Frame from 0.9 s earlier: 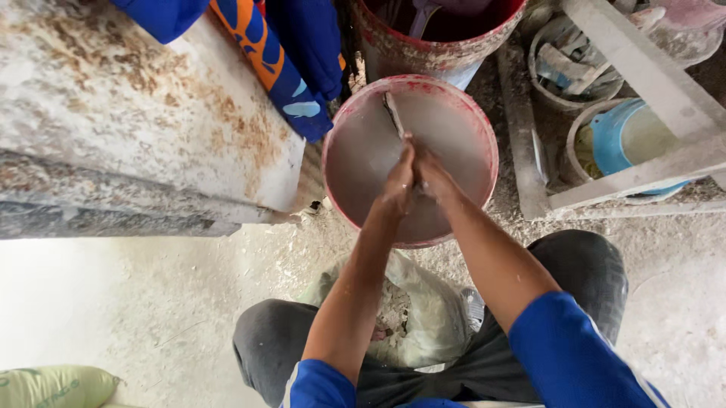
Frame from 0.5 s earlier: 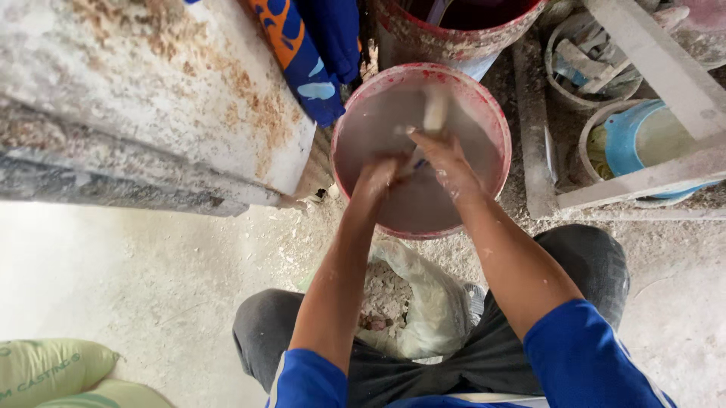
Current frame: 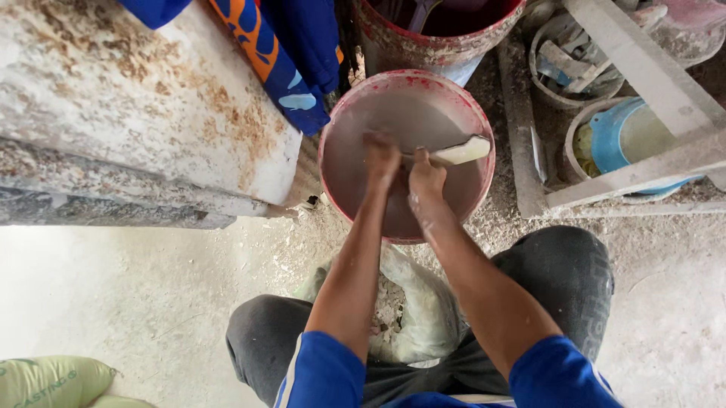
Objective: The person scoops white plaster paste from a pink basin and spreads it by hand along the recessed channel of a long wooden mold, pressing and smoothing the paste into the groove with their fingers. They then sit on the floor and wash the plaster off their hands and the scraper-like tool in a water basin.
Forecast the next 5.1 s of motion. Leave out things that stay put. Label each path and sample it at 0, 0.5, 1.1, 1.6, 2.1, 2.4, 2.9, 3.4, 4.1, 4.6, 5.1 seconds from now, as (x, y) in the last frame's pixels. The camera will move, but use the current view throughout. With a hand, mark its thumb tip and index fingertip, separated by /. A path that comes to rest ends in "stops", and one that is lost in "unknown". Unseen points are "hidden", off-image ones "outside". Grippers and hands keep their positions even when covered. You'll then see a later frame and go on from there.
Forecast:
white and black scraper tool: (445, 154) (410, 155) (405, 164) (407, 164) (388, 139) (385, 156) (395, 147) (403, 142) (415, 136) (409, 126) (385, 183)
left hand: (393, 116)/(388, 113) (384, 147)/(377, 149) (390, 153)/(362, 140) (402, 165)/(396, 163) (385, 112)/(385, 111) (384, 114)/(363, 104) (380, 98)/(398, 119) (447, 168)/(408, 167) (432, 112)/(428, 118) (423, 157)/(409, 151) (398, 187)/(393, 176)
right hand: (419, 134)/(414, 152) (409, 119)/(413, 128) (425, 113)/(423, 118) (426, 120)/(424, 120) (380, 132)/(385, 122) (368, 132)/(363, 125) (389, 117)/(377, 117) (371, 145)/(385, 116) (411, 107)/(394, 118) (379, 157)/(388, 158) (398, 138)/(406, 147)

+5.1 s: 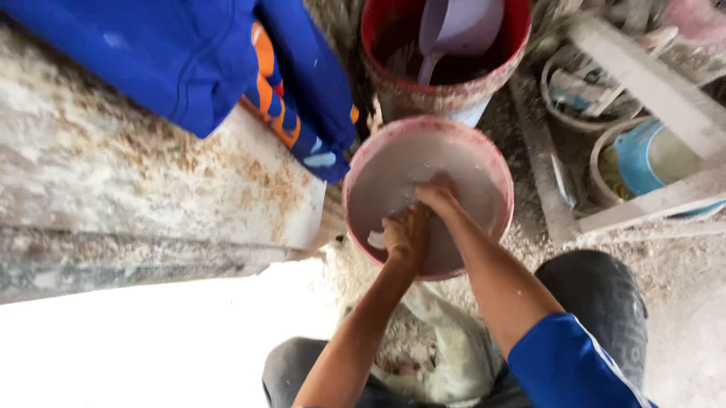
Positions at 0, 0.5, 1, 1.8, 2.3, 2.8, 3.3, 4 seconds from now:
white and black scraper tool: (404, 219) (428, 207) (422, 182) (410, 172) (430, 205) (432, 184) (420, 218) hidden
left hand: (416, 222)/(411, 212) (427, 224)/(416, 220) (432, 200)/(424, 202) (399, 168)/(415, 177) (438, 172)/(437, 187) (431, 202)/(424, 209) (432, 203)/(436, 205) (460, 221)/(438, 217)
right hand: (413, 175)/(422, 182) (430, 165)/(440, 171) (400, 156)/(420, 160) (409, 193)/(403, 192) (449, 231)/(447, 224) (455, 135)/(464, 127) (398, 181)/(401, 188) (391, 165)/(395, 171)

